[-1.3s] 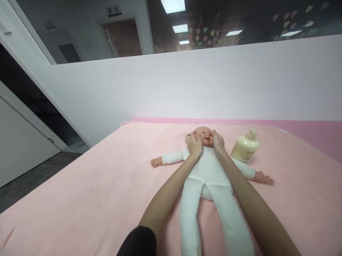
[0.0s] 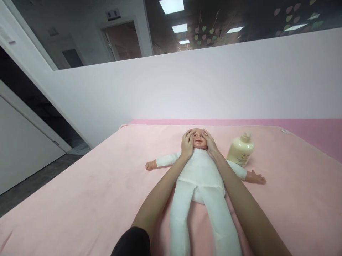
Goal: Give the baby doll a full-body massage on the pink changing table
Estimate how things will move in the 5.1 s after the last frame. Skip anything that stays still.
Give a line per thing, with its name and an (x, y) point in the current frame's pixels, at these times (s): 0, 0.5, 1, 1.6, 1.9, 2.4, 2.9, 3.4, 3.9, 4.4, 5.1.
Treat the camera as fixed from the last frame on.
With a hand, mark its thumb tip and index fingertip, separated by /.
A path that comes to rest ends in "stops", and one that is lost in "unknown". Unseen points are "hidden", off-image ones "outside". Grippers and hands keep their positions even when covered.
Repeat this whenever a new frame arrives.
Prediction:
left hand: (192, 135)/(196, 131) (192, 135)/(196, 131) (193, 135)/(196, 129) (189, 135)/(193, 129) (193, 134)/(194, 130) (192, 134)/(194, 130) (190, 135)/(193, 129) (198, 147)/(190, 130) (189, 137)/(188, 130) (196, 145)/(188, 130) (196, 146)/(187, 131)
right hand: (202, 133)/(202, 129) (202, 133)/(203, 129) (202, 134)/(203, 130) (201, 135)/(200, 131) (199, 135)/(199, 131) (200, 134)/(200, 131) (200, 135)/(200, 132) (198, 147)/(203, 131) (205, 135)/(200, 132) (201, 142)/(202, 132) (198, 144)/(202, 132)

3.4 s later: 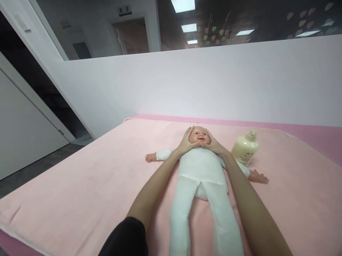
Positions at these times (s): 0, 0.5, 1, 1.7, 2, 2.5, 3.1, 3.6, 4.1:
left hand: (201, 143)/(194, 126) (192, 132)/(191, 126) (199, 140)/(192, 126) (199, 142)/(191, 127) (197, 139)/(192, 126) (199, 140)/(191, 127) (190, 131)/(191, 127) (244, 139)/(254, 145) (235, 127)/(256, 138)
right hand: (201, 143)/(206, 128) (208, 132)/(203, 129) (204, 138)/(205, 129) (201, 140)/(206, 129) (204, 138)/(205, 129) (206, 134)/(204, 129) (214, 128)/(209, 128) (246, 124)/(241, 133) (245, 127)/(240, 133)

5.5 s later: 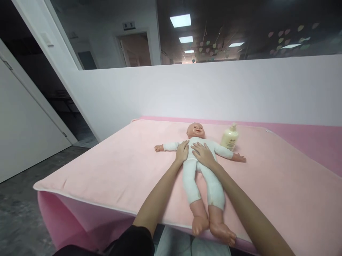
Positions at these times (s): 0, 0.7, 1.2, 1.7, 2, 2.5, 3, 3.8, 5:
left hand: (188, 145)/(191, 141) (196, 155)/(203, 155) (201, 152)/(202, 146) (189, 146)/(191, 142) (190, 147)/(192, 143) (196, 157)/(207, 156) (202, 150)/(206, 147) (185, 147)/(191, 143) (194, 140)/(192, 136)
right hand: (193, 151)/(190, 147) (207, 149)/(209, 144) (208, 149)/(208, 145) (197, 153)/(190, 151) (195, 148)/(196, 142) (209, 146)/(208, 142) (210, 148)/(209, 144) (197, 146)/(198, 141) (196, 145)/(198, 139)

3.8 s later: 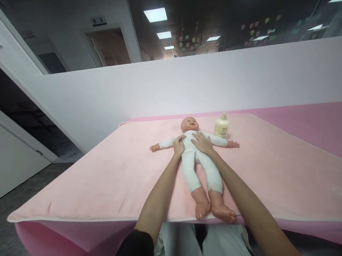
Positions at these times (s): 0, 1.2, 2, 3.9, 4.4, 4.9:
left hand: (180, 143)/(186, 138) (189, 134)/(185, 131) (173, 143)/(169, 139) unknown
right hand: (192, 140)/(192, 134) (191, 139)/(192, 133) (205, 140)/(211, 138) unknown

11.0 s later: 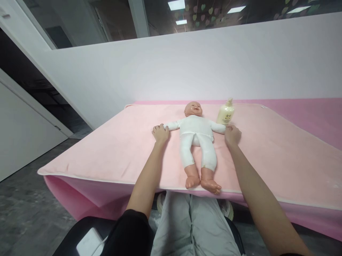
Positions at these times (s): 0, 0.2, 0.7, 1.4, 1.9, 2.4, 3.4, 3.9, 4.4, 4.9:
left hand: (166, 127)/(163, 125) (166, 127)/(163, 125) (166, 127)/(163, 125) (166, 127)/(163, 125) (166, 127)/(163, 125) (166, 127)/(163, 125) (159, 124)/(152, 122) (154, 120)/(163, 120) (178, 121)/(163, 116) (189, 127)/(189, 117)
right hand: (228, 130)/(226, 127) (228, 130)/(226, 127) (228, 130)/(226, 127) (229, 130)/(226, 127) (229, 130)/(226, 127) (229, 130)/(226, 126) (241, 132)/(243, 127) (245, 126)/(238, 126) (223, 122)/(232, 117) (205, 129)/(202, 118)

